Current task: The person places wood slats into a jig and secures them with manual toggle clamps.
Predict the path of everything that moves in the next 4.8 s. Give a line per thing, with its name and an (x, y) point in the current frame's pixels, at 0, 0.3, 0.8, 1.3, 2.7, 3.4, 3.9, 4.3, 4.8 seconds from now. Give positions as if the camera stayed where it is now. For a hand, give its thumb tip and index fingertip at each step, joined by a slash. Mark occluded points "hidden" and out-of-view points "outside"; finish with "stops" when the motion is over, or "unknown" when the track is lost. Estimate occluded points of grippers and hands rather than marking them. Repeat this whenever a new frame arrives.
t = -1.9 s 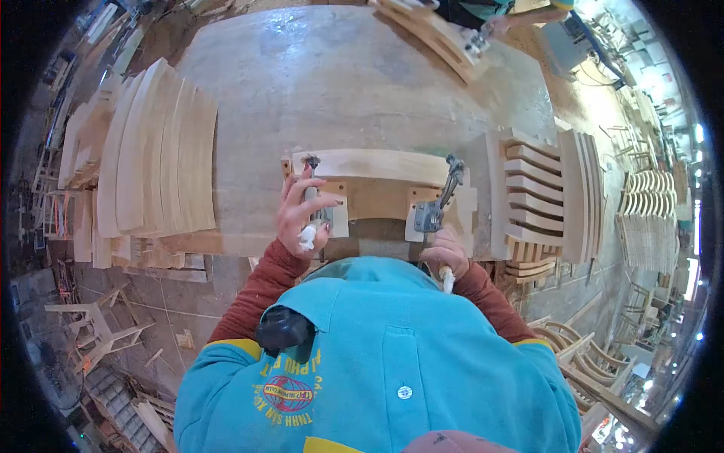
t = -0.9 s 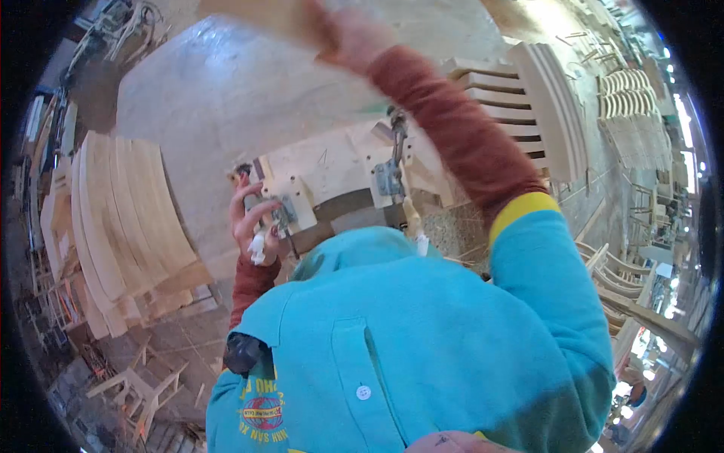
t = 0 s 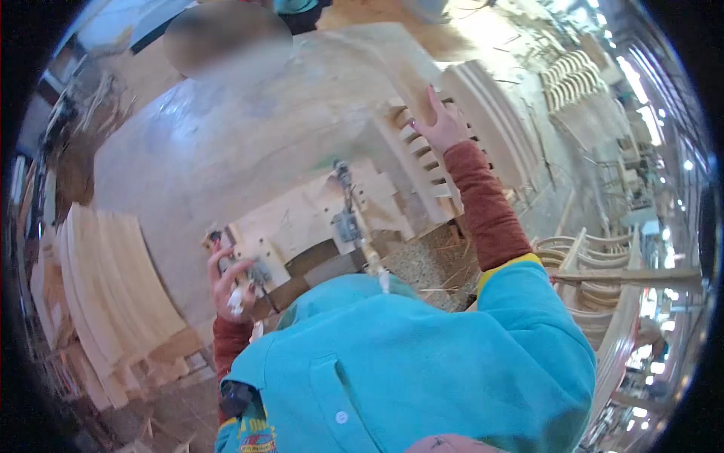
wooden jig with two white-wrapped toggle clamp handles: (303, 217) (291, 226) (279, 240) (283, 237) (347, 214) (301, 212) (287, 223) (295, 220) (303, 223)
curved wooden slat: (421, 96) (447, 134) (454, 142) stops
curved wooden slat: (489, 127) (489, 127) (489, 127) (489, 127) (435, 92) (271, 144) (283, 206) (286, 204) (293, 200)
left hand: (256, 283)/(249, 264) (254, 282)/(250, 263) (250, 282)/(246, 265) (249, 283)/(244, 264) (244, 238)/(237, 193) (265, 141)/(264, 138) (282, 198)/(281, 195) (278, 204)/(279, 201) (278, 202)/(276, 198)
right hand: (414, 127)/(432, 90) (433, 139)/(448, 115) (296, 196)/(303, 186) (273, 185)/(276, 180) (506, 139)/(502, 119) (375, 256)/(368, 223) (362, 259)/(355, 251) (362, 255)/(361, 234) (341, 245)/(360, 217)

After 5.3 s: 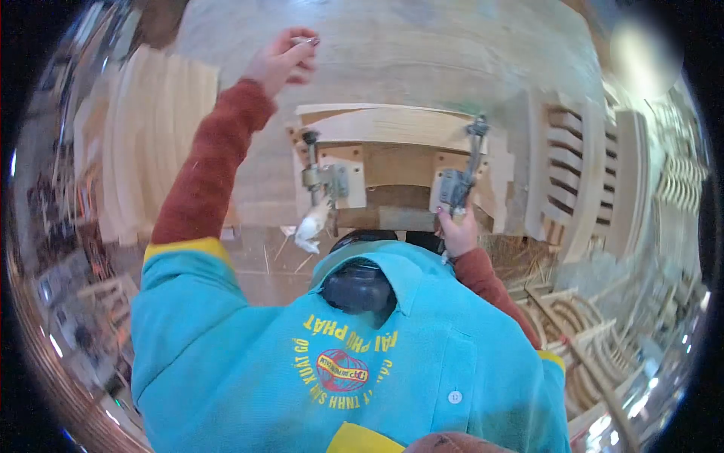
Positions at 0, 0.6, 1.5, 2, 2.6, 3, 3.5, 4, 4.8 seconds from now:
wooden jig with two white-wrapped toggle clamp handles: (396, 162) (391, 166) (387, 137) (407, 44) (547, 42) (554, 48) stops
curved wooden slat: (393, 125) (393, 125) (381, 101) (382, 11) (546, 15) (554, 22) (570, 21) stops
left hand: (319, 49)/(322, 46) (337, 231)/(317, 195) (341, 188)/(317, 170) (402, 87)/(388, 85) (347, 183)/(320, 166) (375, 194)/(338, 170) (377, 190)/(337, 169) (370, 189)/(346, 172) (346, 193)/(342, 183)
right hand: (440, 212)/(458, 192) (441, 208)/(449, 199) (435, 171)/(452, 146) (472, 23)/(468, 7) (597, 63)/(600, 59) (598, 76)/(604, 72) (594, 92)/(603, 76) (582, 158)/(602, 140) (504, 160)/(513, 131)

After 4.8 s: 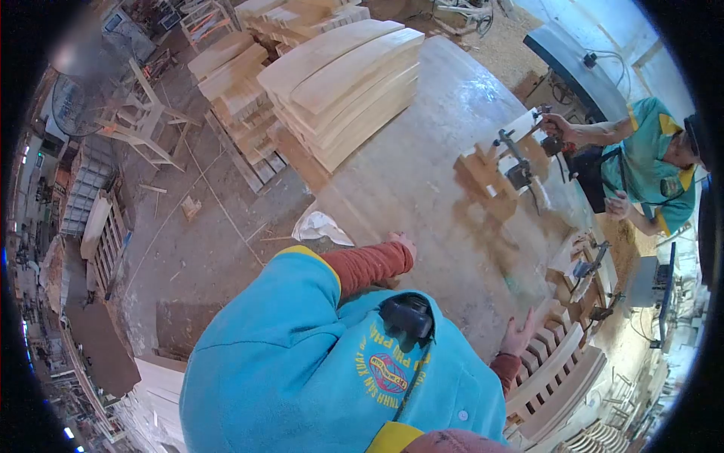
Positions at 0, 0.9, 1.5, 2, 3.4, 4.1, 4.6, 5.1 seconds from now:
wooden jig with a red-and-black toggle clamp handle: (509, 164) (489, 172) (444, 223) (444, 266) (461, 291) (469, 286) stops
curved wooden slat: hidden (480, 148) (456, 195) (473, 245) (489, 264) (485, 263) (378, 17) (321, 33)
left hand: (407, 258)/(408, 250) (506, 244)/(504, 234) (399, 229)/(395, 201) (401, 260)/(410, 229) (445, 243)/(447, 220) (467, 244)/(486, 233) (352, 42)/(343, 14) (295, 57)/(287, 40)
right hand: (514, 320)/(532, 308) (478, 343)/(497, 332) (483, 262)/(500, 256) (466, 321)/(478, 316) (431, 269)/(431, 265) (491, 334)/(519, 327) (491, 348)/(508, 342) (491, 350)/(499, 342)

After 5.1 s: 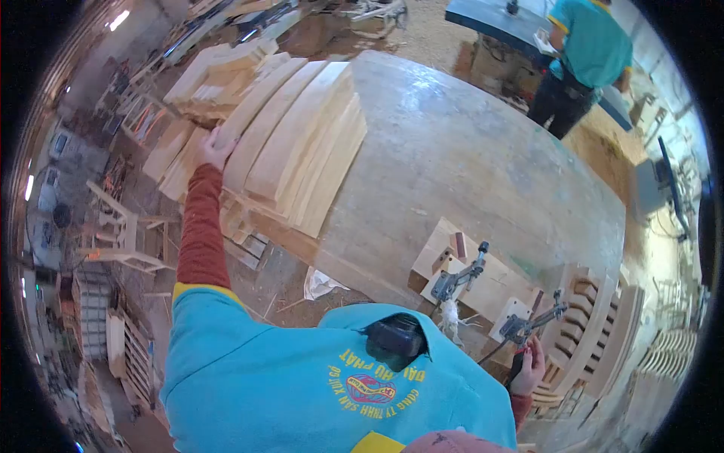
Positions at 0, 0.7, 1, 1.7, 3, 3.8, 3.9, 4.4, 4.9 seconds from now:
curved wooden slat: (590, 337) (595, 325) (598, 301) (543, 209) (491, 265) (491, 267) (494, 258) (494, 258) (496, 251)
left hand: (232, 142)/(218, 126) (246, 135)/(239, 117) (431, 185)/(434, 145) (542, 193)/(540, 190) (510, 258)/(512, 259) (511, 246)/(515, 246) (510, 220)/(514, 217) (460, 300)/(449, 267) (453, 289)/(440, 265)
right hand: (529, 349)/(535, 337) (576, 351)/(597, 351) (575, 341)/(602, 336) (517, 375)/(530, 367) (507, 365)/(520, 353) (498, 343)/(515, 334) (496, 342)/(508, 334) (502, 328)/(499, 331) (498, 328)/(500, 329)

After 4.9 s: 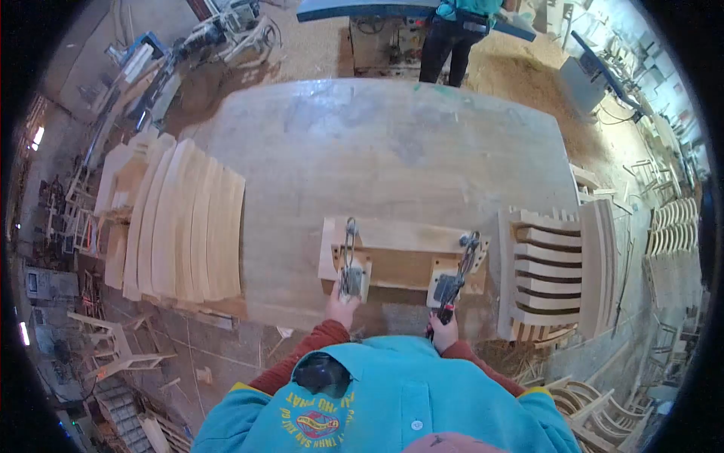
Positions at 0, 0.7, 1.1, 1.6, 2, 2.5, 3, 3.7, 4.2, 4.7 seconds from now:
wooden jig with a red-and-black toggle clamp handle: (400, 267) (406, 232) (416, 165) (516, 141) (526, 148) stops
curved wooden slat: (405, 234) (399, 200) (402, 139) (515, 119) (530, 123) stops
left hand: (359, 298)/(342, 278) (375, 269)/(361, 258) (403, 202)/(391, 199) (361, 298)/(338, 278) (363, 299)/(340, 283) (367, 291)/(351, 279) (333, 314)/(319, 292) (334, 323)/(314, 301) (337, 317)/(313, 307) (342, 317)/(315, 308)
right hand: (430, 314)/(435, 314) (448, 257)/(451, 256) (465, 163)/(468, 137) (550, 158)/(558, 143) (559, 174)/(572, 156) (461, 342)/(460, 327) (451, 360)/(454, 345) (487, 318)/(505, 297) stops

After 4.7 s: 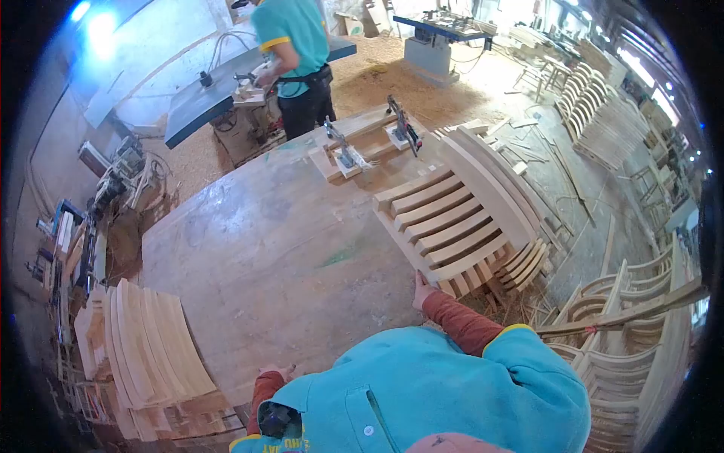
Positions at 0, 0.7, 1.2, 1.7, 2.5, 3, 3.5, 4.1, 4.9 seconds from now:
wooden jig with two white-wrapped toggle clamp handles: (251, 93) (251, 93) (251, 93) (251, 93) (251, 93) (258, 235) (266, 249) (282, 305) (283, 343)
curved wooden slat: hidden (247, 196) (247, 196) (247, 196) (247, 196) (230, 244) (244, 264) (255, 302) (263, 328)
left hand: (294, 366)/(274, 371) (295, 367)/(274, 369) (293, 366)/(272, 371) (295, 369)/(271, 367) (288, 361)/(275, 362) (289, 199)/(272, 186) (308, 225)/(294, 227) (311, 342)/(302, 344) (240, 368)/(226, 355)
right hand: (418, 300)/(422, 269) (414, 297)/(419, 270) (421, 307)/(416, 281) (447, 341)/(439, 326) (382, 306)/(387, 300) (389, 309)/(388, 299) (390, 310)/(390, 301) (318, 249)/(321, 225) (310, 360)/(302, 351)

